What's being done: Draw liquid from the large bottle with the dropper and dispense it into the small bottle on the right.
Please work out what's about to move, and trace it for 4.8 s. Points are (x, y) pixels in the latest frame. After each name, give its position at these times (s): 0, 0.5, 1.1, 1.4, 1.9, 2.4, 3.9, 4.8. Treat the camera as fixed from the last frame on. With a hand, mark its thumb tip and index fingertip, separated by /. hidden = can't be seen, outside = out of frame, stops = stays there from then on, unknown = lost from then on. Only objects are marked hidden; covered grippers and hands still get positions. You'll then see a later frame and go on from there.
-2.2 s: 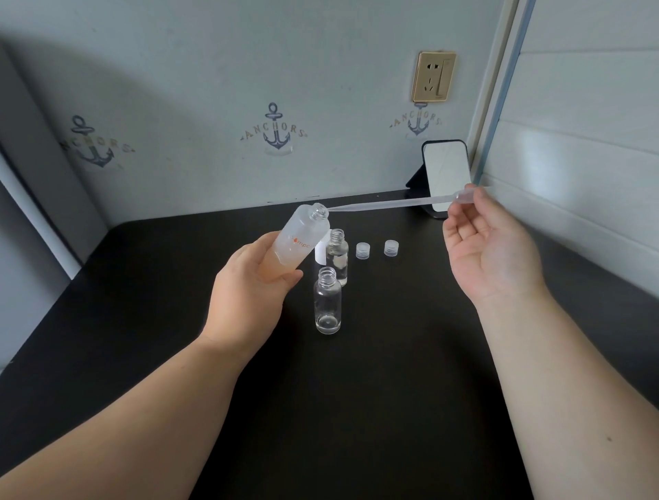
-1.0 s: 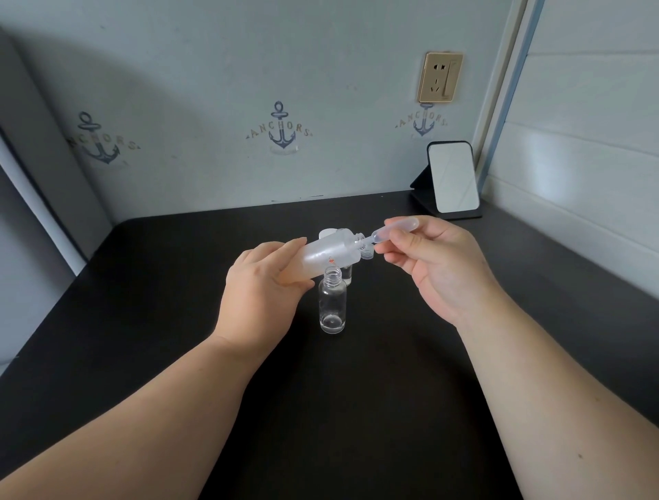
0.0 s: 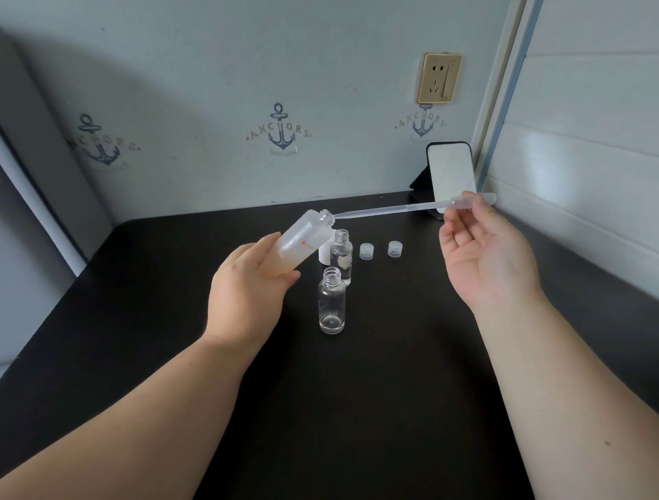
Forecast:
large frosted orange bottle: (295, 245) (275, 244) (274, 245) (275, 242) (275, 242) (275, 242) (275, 242) (280, 246)
clear plastic dropper: (416, 207) (422, 217) (419, 231) (418, 229) (419, 229) (421, 231) (416, 225) (407, 207)
left hand: (291, 269)/(275, 231) (291, 256)/(264, 234) (272, 255)/(249, 229) (296, 271)/(299, 258) (343, 311)/(338, 284) (342, 306)/(341, 275) (336, 308)/(336, 276) (295, 263)/(275, 233)

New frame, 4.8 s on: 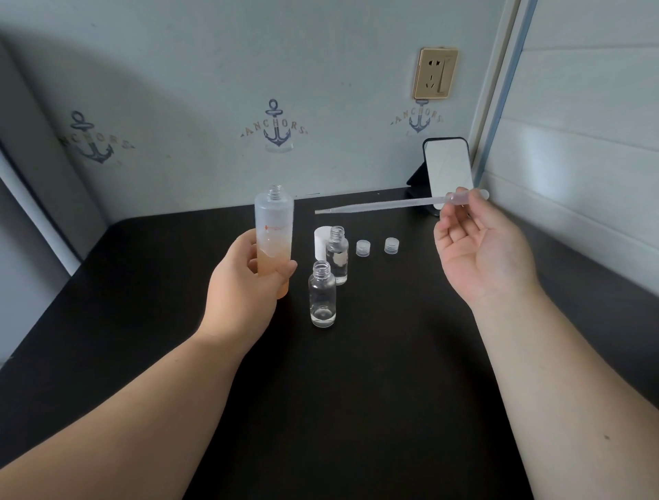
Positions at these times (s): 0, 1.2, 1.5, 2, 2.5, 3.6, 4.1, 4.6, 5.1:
large frosted orange bottle: (274, 242) (307, 254) (309, 255) (309, 255) (302, 253) (267, 241) stops
clear plastic dropper: (404, 203) (361, 236) (358, 242) (359, 238) (372, 226) (408, 224) stops
left hand: (290, 260)/(270, 230) (296, 276)/(291, 233) (297, 277)/(294, 236) (299, 278)/(294, 236) (292, 276)/(285, 232) (289, 254)/(259, 233) (251, 249)/(234, 228) (325, 295)/(320, 271) (334, 301)/(331, 273)
right hand: (462, 195)/(452, 194) (398, 221)/(397, 217) (376, 234)/(374, 228) (390, 226)/(384, 221) (419, 209)/(410, 208) (458, 197)/(452, 198) (458, 195)/(452, 196) stops

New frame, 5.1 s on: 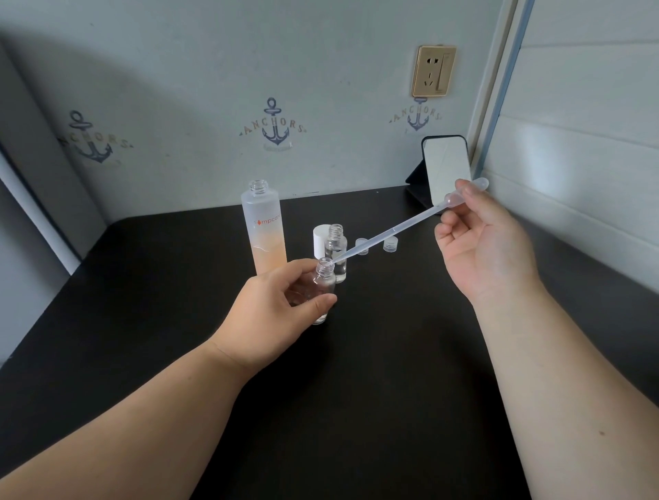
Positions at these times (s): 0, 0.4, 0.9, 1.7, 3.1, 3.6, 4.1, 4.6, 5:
large frosted orange bottle: (266, 239) (266, 239) (266, 239) (266, 239) (293, 246) (308, 254) (310, 254) (307, 253) (298, 248)
clear plastic dropper: (409, 223) (407, 224) (409, 225) (412, 217) (399, 206) (359, 238) (357, 239) (357, 234) (388, 211)
left hand: (332, 298)/(329, 271) (333, 296)/(332, 270) (334, 299)/(331, 268) (286, 260)/(291, 251) (289, 270)/(285, 235) (296, 275)/(291, 236) (297, 276)/(294, 236) (296, 274)/(291, 234) (292, 270)/(279, 230)
right hand: (455, 188)/(454, 192) (455, 193)/(452, 189) (454, 195)/(454, 192) (464, 194)/(455, 191) (461, 191)/(458, 186) (393, 223)/(390, 221) (377, 231)/(374, 224) (397, 220)/(386, 218) (438, 198)/(432, 194)

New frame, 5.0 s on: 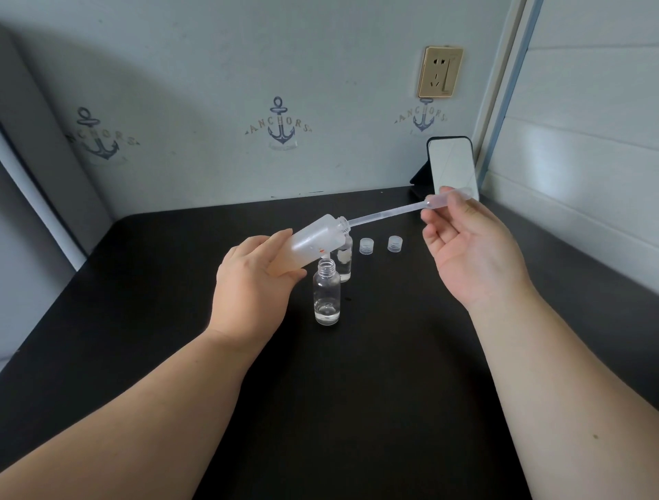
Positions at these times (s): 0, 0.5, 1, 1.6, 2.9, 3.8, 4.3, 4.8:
large frosted orange bottle: (304, 246) (279, 232) (271, 237) stops
clear plastic dropper: (394, 211) (414, 200) (414, 221) (414, 222) (416, 225) (420, 224) (425, 225) (419, 219)
left hand: (297, 269)/(284, 229) (289, 253)/(276, 234) (288, 248)/(264, 229) (259, 248)/(249, 230) (336, 295)/(334, 274) (339, 300)/(332, 278) (320, 276)/(319, 257) (291, 249)/(270, 231)
right hand: (445, 199)/(439, 194) (480, 192)/(471, 192) (467, 194)/(460, 197) (465, 191)/(460, 195) (463, 193)/(464, 194) (467, 194)/(464, 193) stops

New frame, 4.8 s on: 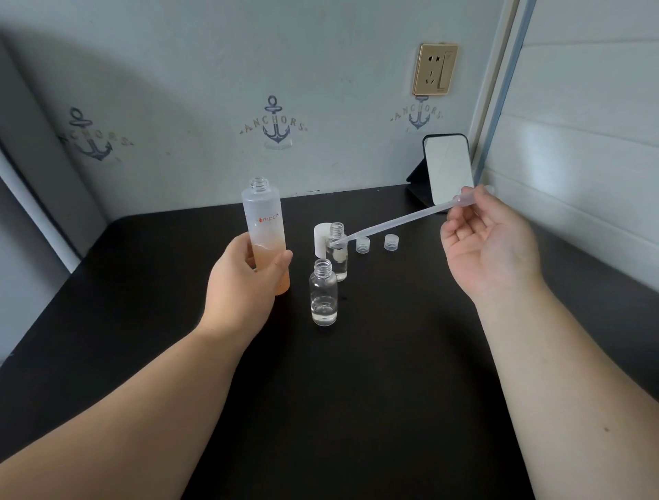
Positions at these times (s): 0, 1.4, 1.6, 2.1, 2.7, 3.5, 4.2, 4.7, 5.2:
large frosted orange bottle: (267, 237) (303, 248) (307, 251) (310, 251) (308, 249) (290, 235) (268, 234) stops
clear plastic dropper: (415, 216) (385, 215) (362, 230) (358, 237) (357, 229) (411, 196) (410, 220) stops
left hand: (286, 249)/(265, 231) (295, 271)/(286, 231) (298, 273)/(289, 232) (301, 273)/(293, 234) (301, 271)/(290, 231) (289, 259)/(279, 227) (283, 248)/(264, 228) (254, 245)/(250, 227) (334, 297)/(332, 275)
right hand: (467, 192)/(459, 194) (429, 200)/(426, 199) (402, 214)/(401, 210) (376, 227)/(374, 220) (399, 216)/(388, 213) (469, 188)/(458, 189) (464, 191)/(456, 192) (462, 188)/(454, 187) (459, 187)/(458, 189)

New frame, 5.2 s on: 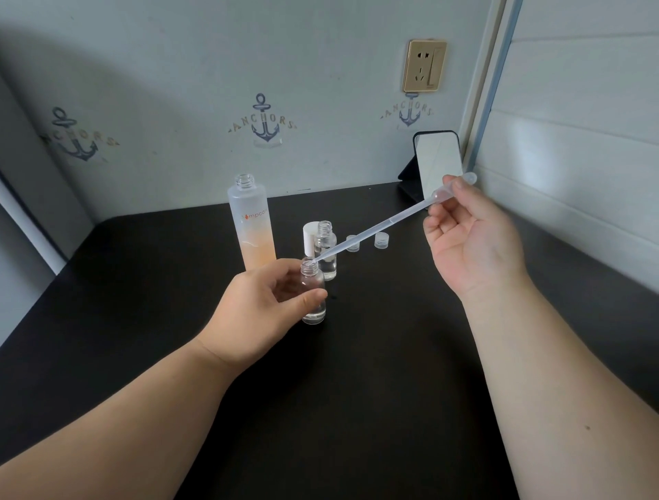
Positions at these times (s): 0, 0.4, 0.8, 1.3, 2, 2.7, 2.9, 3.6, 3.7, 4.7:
large frosted orange bottle: (254, 234) (254, 234) (254, 234) (254, 234) (254, 234) (254, 234) (256, 235) (281, 238) (283, 241) (299, 251)
clear plastic dropper: (396, 219) (398, 220) (397, 221) (398, 223) (404, 221) (398, 208) (389, 202) (395, 196) (391, 200) (344, 237)
left hand: (321, 296)/(319, 275) (319, 288)/(320, 262) (319, 287)/(316, 261) (318, 288)/(314, 263) (323, 295)/(321, 272) (274, 246)/(235, 217) (273, 250)/(254, 230) (278, 264)/(274, 228) (276, 266)/(270, 228) (286, 274)/(282, 232)
right hand: (445, 184)/(443, 186) (447, 186)/(443, 188) (443, 189)/(441, 187) (440, 194)/(440, 193) (450, 189)/(443, 188) (450, 190)/(439, 190) (450, 188)/(440, 189) (459, 183)/(453, 181) (456, 183)/(453, 182) (365, 225)/(362, 221)

